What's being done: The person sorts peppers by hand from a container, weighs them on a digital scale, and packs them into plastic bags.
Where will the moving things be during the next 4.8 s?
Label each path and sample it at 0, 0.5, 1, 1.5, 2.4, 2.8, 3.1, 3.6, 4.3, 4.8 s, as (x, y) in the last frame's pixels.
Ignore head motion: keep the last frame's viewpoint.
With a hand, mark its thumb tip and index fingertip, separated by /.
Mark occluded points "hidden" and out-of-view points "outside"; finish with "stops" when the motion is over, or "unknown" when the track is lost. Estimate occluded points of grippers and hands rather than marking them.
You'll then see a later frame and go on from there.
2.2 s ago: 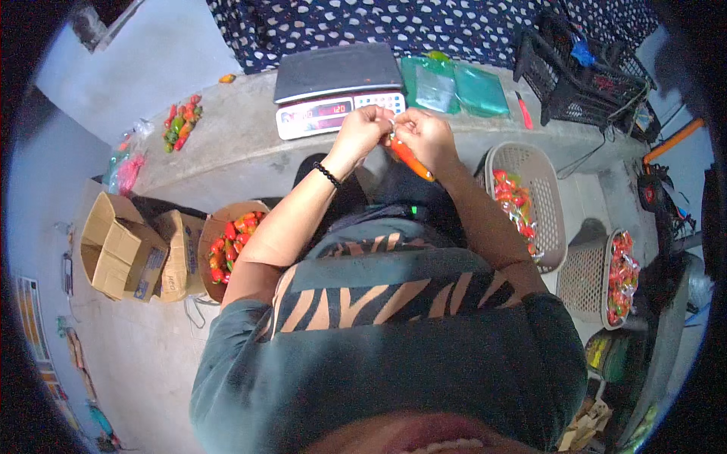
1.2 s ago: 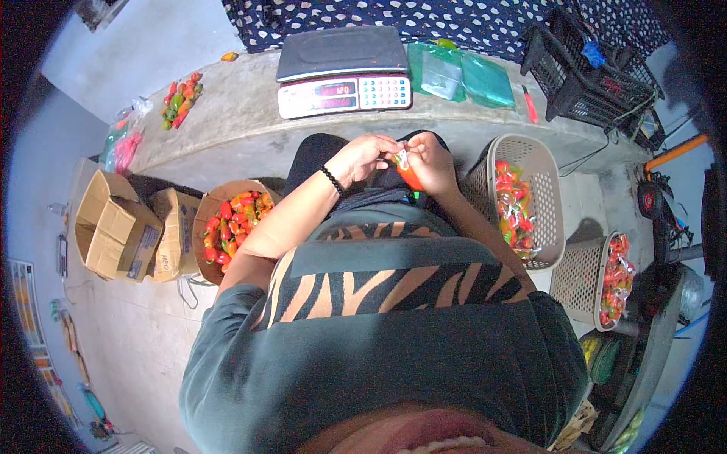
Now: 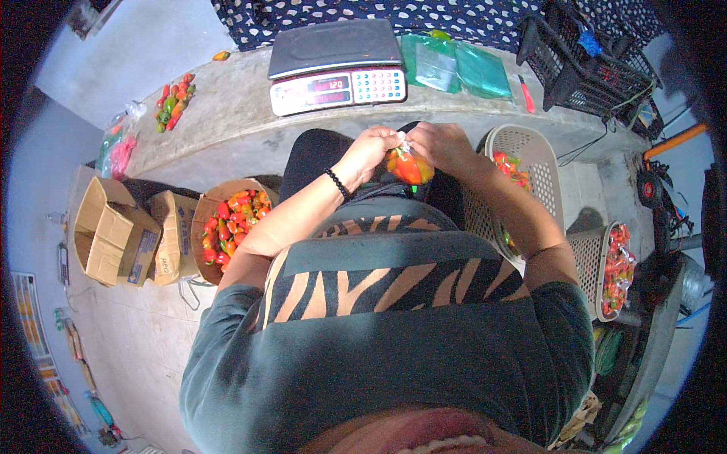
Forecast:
right hand: (412, 148)/(412, 140) (414, 136)/(414, 131) (413, 143)/(415, 138) (415, 145)/(416, 138) (420, 127)/(423, 122) (411, 140)/(410, 133) (416, 143)/(413, 141) (416, 142)/(416, 137) (410, 138)/(410, 134) (406, 136)/(404, 134)

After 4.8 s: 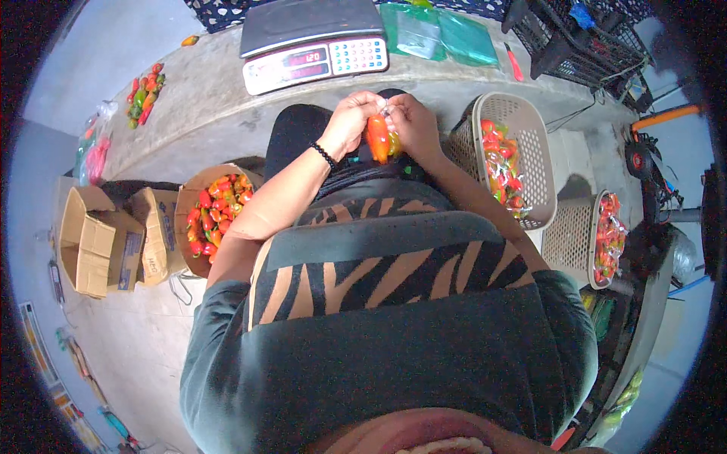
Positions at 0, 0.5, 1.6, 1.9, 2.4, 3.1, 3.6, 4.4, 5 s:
clear bag filled with peppers: (383, 135) (384, 137) (382, 136) (380, 135) (381, 137) (456, 95) hidden hidden hidden
left hand: (382, 103)/(384, 104) (382, 107)/(384, 106) (375, 104)/(379, 104) (375, 107)/(375, 109) (376, 106)/(378, 106) (336, 97)/(323, 69) (250, 171)/(264, 167) (261, 236)/(258, 241) (254, 224)/(255, 232)
right hand: (392, 107)/(390, 106) (386, 105)/(390, 110) (384, 106)/(384, 107) (414, 85)/(413, 92) (383, 107)/(378, 108) (498, 94)/(497, 90) (489, 191)/(489, 204) (496, 184)/(500, 185) (503, 174)/(508, 172)

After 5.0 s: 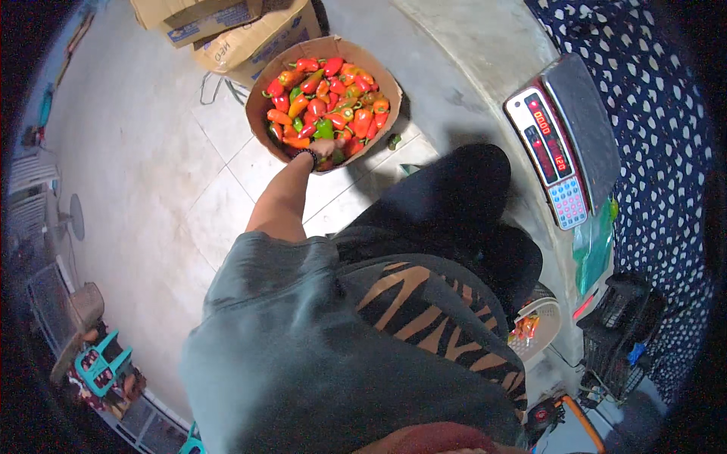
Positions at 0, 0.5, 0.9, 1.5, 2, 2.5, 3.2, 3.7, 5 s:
large red pepper: hidden hidden hidden (560, 148) (607, 156) (606, 155) (604, 155) (604, 147) (604, 147)
small yellow-orange pepper: hidden hidden (345, 109) (528, 125) (599, 131) stops
left hand: (343, 144)/(332, 143) (371, 124)/(365, 108) (360, 130)/(341, 117) (532, 137)/(534, 117) (596, 138)/(599, 124) (565, 115)/(575, 89) (320, 144)/(308, 136) (337, 135)/(322, 114) (588, 96)/(585, 83)
right hand: (495, 344)/(497, 344) (504, 349)/(509, 349) (554, 287)/(563, 286) (536, 153)/(565, 129) (602, 146)/(614, 152) (607, 154)/(612, 159) (608, 158)/(618, 162) (611, 160)/(609, 162) (514, 251)/(520, 249)

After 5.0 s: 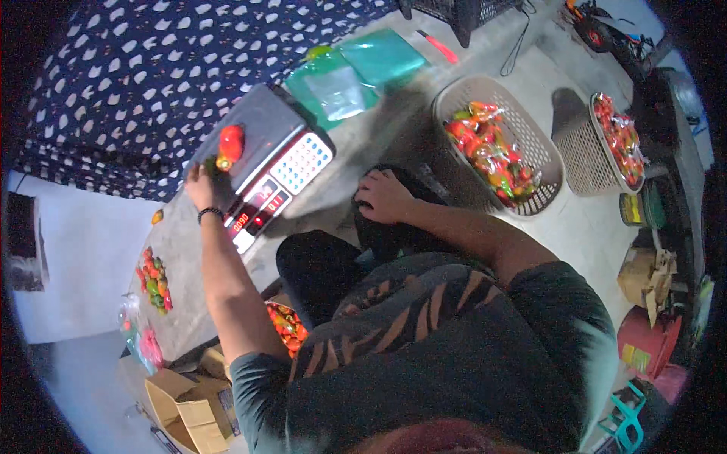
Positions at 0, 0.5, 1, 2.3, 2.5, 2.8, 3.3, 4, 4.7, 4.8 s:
slim green-orange pepper: hidden hidden hidden (189, 220) (192, 153) (204, 134) (214, 151) stops
left hand: (202, 165)/(196, 165) (228, 223)/(210, 218) (293, 309)/(285, 308) (207, 224)/(206, 231) (199, 150)/(187, 159) (212, 132)/(197, 137) (212, 169)/(207, 166) (339, 233)/(334, 226) (331, 228)/(330, 223) (331, 228)/(329, 224)
right hand: (363, 210)/(362, 198) (365, 208)/(363, 197) (375, 191)/(367, 172) (379, 188)/(380, 159) (376, 191)/(381, 160) (379, 189)/(385, 161) (378, 191)/(383, 163) (377, 191)/(383, 162) (359, 109)/(358, 97) (356, 110)/(354, 99)

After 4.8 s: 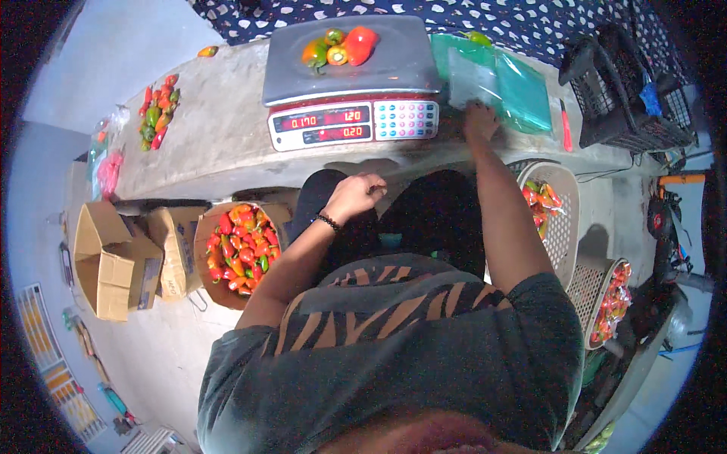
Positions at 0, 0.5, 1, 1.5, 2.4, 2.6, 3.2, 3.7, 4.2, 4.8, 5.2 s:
clear plastic bag: (473, 79) (466, 82) (473, 87) (484, 89) (365, 205) (346, 221) (318, 209) (353, 235) (363, 223) (359, 237) (368, 244)
left hand: (381, 192)/(380, 186) (379, 191)/(379, 184) (380, 188)/(379, 181) (380, 190)/(377, 184) (362, 223)/(363, 207) (305, 233)/(317, 225) (287, 236)/(297, 236) (359, 271)/(352, 263) (314, 237)/(300, 210) (302, 279)/(318, 268) (326, 226)/(330, 229)
right hand: (467, 110)/(473, 99) (470, 99)/(481, 97) (479, 98)/(489, 101) (501, 69)/(499, 66) (360, 230)/(350, 193) (372, 221)/(374, 159) (329, 214)/(319, 212) (339, 243)/(344, 245) (447, 188)/(436, 224) (398, 201)/(390, 174) (411, 258)/(372, 230)

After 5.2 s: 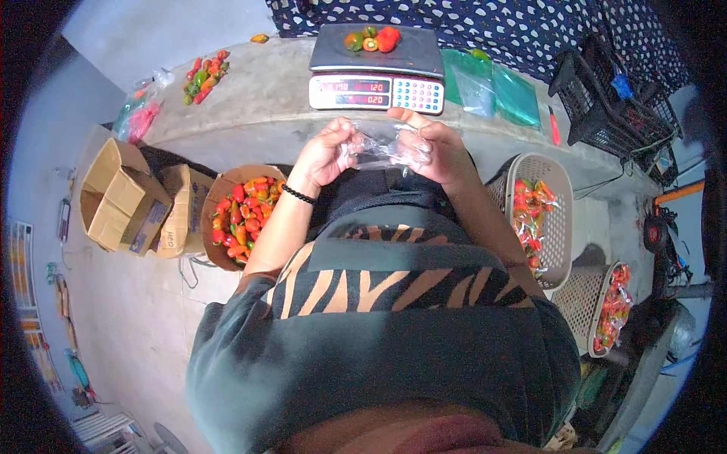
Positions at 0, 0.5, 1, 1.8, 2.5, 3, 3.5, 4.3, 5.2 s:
large red pepper: (387, 40) (387, 40) (387, 40) (387, 40) (382, 44) (379, 37) (375, 90) (351, 151) (347, 150)
clear plastic bag: (384, 149) (386, 144) (389, 137) (374, 115) (367, 80) (366, 69) (370, 77) (343, 142) (333, 146)
left hand: (352, 129)/(355, 134) (359, 143)/(362, 142) (380, 149)/(375, 136) (345, 122)/(355, 104) (341, 83)/(342, 73) (346, 76)/(345, 56) (349, 83)/(352, 60) (334, 156)/(333, 133) (328, 149)/(328, 134)
right hand: (420, 133)/(391, 117) (420, 125)/(395, 108) (415, 126)/(404, 116) (413, 118)/(390, 101) (375, 30)/(393, 24) (377, 49)/(384, 26) (378, 95)/(375, 89) (356, 160)/(338, 139) (357, 158)/(343, 141)

